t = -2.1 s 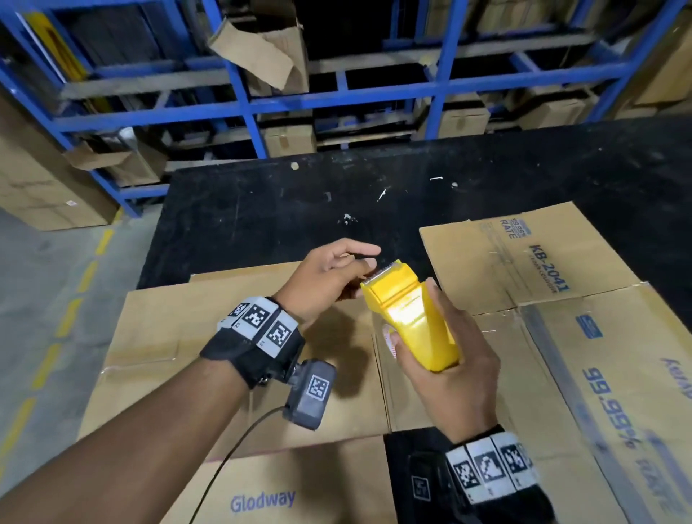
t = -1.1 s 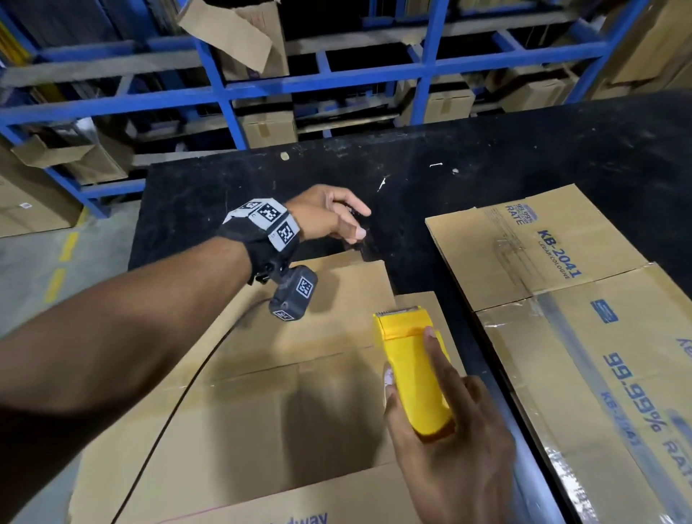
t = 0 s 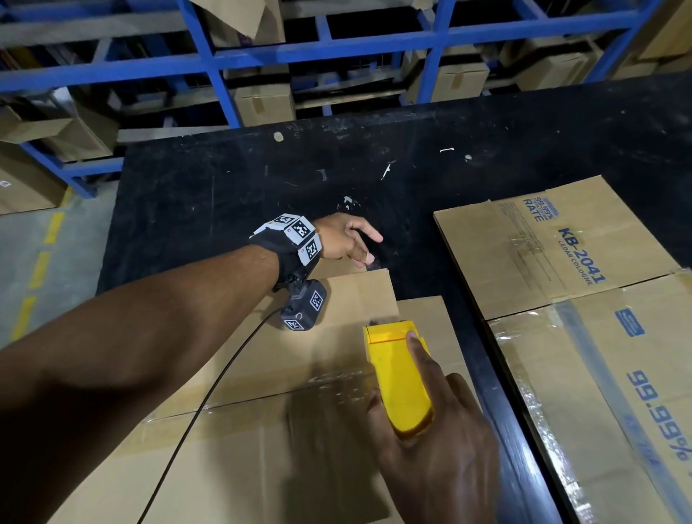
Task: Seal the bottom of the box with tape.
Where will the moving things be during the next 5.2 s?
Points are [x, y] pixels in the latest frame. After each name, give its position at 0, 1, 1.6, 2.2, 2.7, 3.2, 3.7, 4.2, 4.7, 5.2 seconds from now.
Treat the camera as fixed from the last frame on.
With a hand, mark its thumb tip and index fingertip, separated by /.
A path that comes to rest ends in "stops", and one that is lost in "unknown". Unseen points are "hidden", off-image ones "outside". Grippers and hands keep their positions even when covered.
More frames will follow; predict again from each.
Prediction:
yellow tape dispenser: [398, 374] [399, 385] [425, 508] outside outside outside outside outside outside outside
cardboard box with pink stripe: [254, 400] [231, 397] [235, 394] [239, 391] [241, 400] [247, 392] [244, 407] [274, 401] stops
left hand: [369, 260]/[376, 241] [364, 485]/[352, 348] unknown
right hand: [363, 403]/[402, 328] [376, 407]/[411, 344] unknown

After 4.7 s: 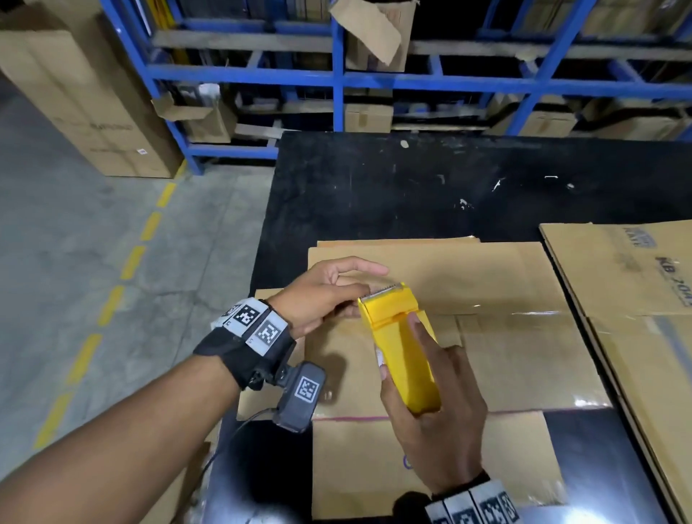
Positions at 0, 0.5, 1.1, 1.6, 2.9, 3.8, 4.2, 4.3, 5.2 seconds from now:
yellow tape dispenser: [400, 346] [320, 287] [302, 274] [303, 275] [302, 285] [301, 378] [315, 433] [318, 446] outside
cardboard box with pink stripe: [449, 322] [449, 322] [449, 322] [449, 322] [436, 324] [437, 327] [439, 329] [440, 330] [446, 336]
left hand: [369, 289]/[383, 276] [338, 261]/[352, 245] [322, 234]/[329, 227] [324, 236]/[331, 232] [316, 249]/[327, 249] [316, 259]/[330, 261] unknown
right hand: [386, 376]/[415, 320] [315, 317]/[352, 269] [291, 304]/[331, 262] [290, 302]/[326, 261] [293, 306]/[325, 272] [279, 403]/[321, 348] unknown

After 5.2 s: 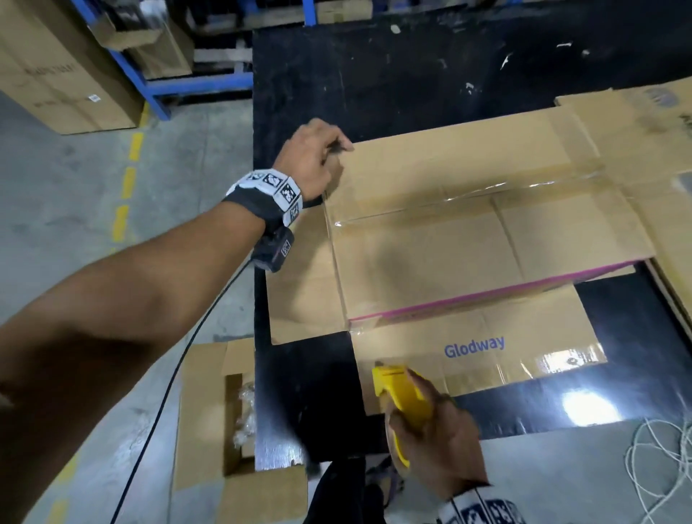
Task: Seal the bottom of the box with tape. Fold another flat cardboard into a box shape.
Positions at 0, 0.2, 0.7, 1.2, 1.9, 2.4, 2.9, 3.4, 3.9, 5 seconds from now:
yellow tape dispenser: [402, 402] [428, 385] [542, 350] [584, 259] [679, 309] [618, 331] [627, 332] stops
cardboard box with pink stripe: [476, 205] [476, 205] [424, 218] [410, 220] [411, 216] [400, 213] [413, 219] [405, 237] [397, 115] [394, 126]
left hand: [330, 156]/[347, 153] [425, 278]/[429, 232] [382, 306]/[400, 252] [517, 295]/[511, 231] [572, 277]/[575, 211] [593, 282]/[581, 208] [426, 169]/[373, 132] [365, 164]/[304, 127] outside [348, 104]/[239, 19]
right hand: [388, 408]/[401, 365] [412, 394]/[428, 345] [529, 378]/[562, 312] [583, 269]/[598, 231] outside/[670, 310] [625, 340]/[632, 335] [578, 162]/[622, 106] [482, 150]/[521, 103] outside [529, 85]/outside

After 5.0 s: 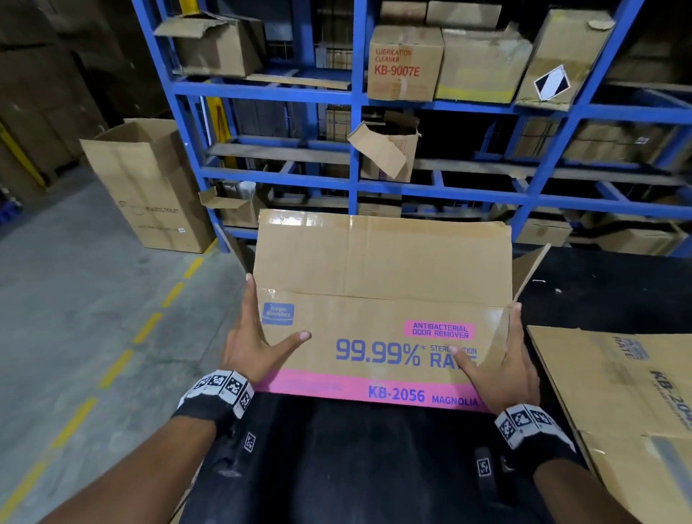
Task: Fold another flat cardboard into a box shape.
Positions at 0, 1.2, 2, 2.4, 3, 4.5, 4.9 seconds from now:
cardboard box with pink stripe: [381, 319] [380, 282] [387, 255] stops
cardboard box with grey-blue stripe (KB-2041): [627, 416] [627, 416] [627, 416] [627, 416] outside outside outside
left hand: [308, 332]/[248, 272] [308, 304]/[293, 298] [370, 386]/[366, 365] [558, 478]/[558, 459] [614, 436]/[567, 406] [607, 442]/[668, 426] outside
right hand: [452, 345]/[521, 303] [442, 321]/[472, 309] [502, 388]/[539, 373] outside outside outside outside

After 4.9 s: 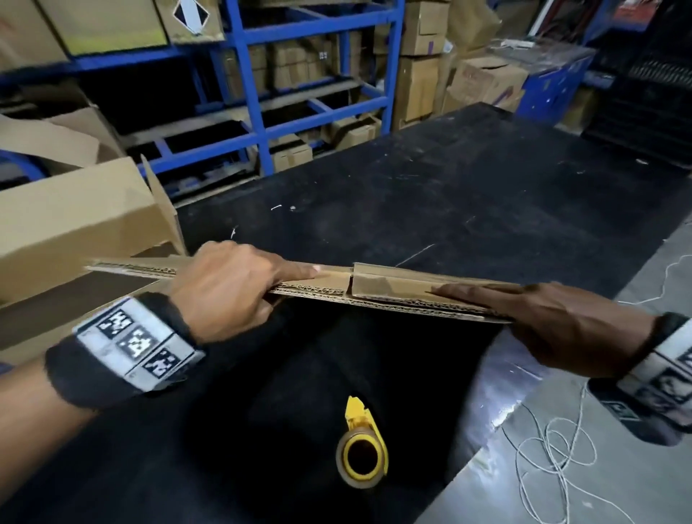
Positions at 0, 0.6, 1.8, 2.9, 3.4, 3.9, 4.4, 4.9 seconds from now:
cardboard box with grey-blue stripe (KB-2041): [351, 285] [124, 446] [143, 446] [121, 401] [58, 448] [63, 466] [56, 483] [44, 479]
left hand: [267, 296]/[320, 267] outside outside outside outside outside outside outside
right hand: [528, 322]/[438, 284] [304, 401]/[194, 434] outside/[199, 449] [198, 435]/[158, 378] outside/[105, 480] outside/[179, 435] outside/[197, 421] outside/[177, 402]

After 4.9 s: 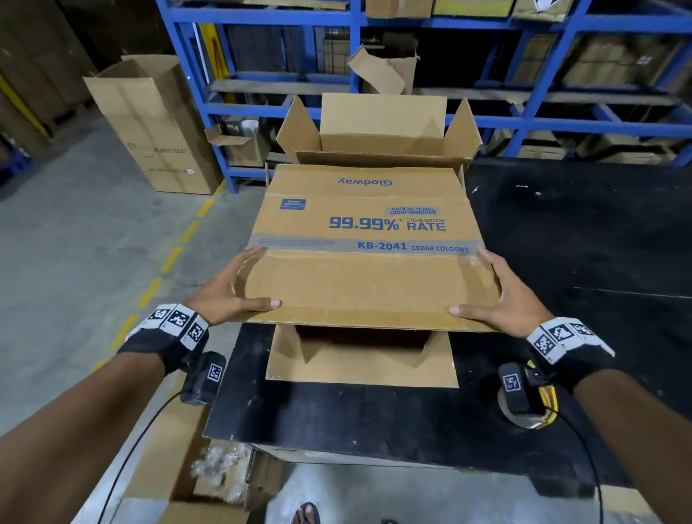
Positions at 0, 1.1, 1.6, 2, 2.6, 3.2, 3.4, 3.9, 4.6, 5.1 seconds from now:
cardboard box with grey-blue stripe (KB-2041): [368, 254] [367, 238] [369, 259] [357, 209] [364, 285] [359, 243] [358, 239] [360, 237] [352, 250] [340, 265]
left hand: [276, 302]/[267, 251] [270, 275]/[248, 200] [275, 325]/[223, 249] [191, 219]/[177, 142] [247, 245]/[229, 198] [217, 295]/[231, 273] [237, 295]/[206, 240] [244, 261]/[207, 229] [261, 260]/[254, 232] [247, 307]/[239, 276]
right hand: [451, 311]/[476, 251] [461, 281]/[507, 202] [451, 347]/[493, 300] [534, 277]/[544, 201] [470, 267]/[505, 214] [497, 328]/[486, 293] [470, 308]/[541, 238] [468, 280]/[537, 238] [455, 275]/[476, 245] [429, 316]/[457, 285]

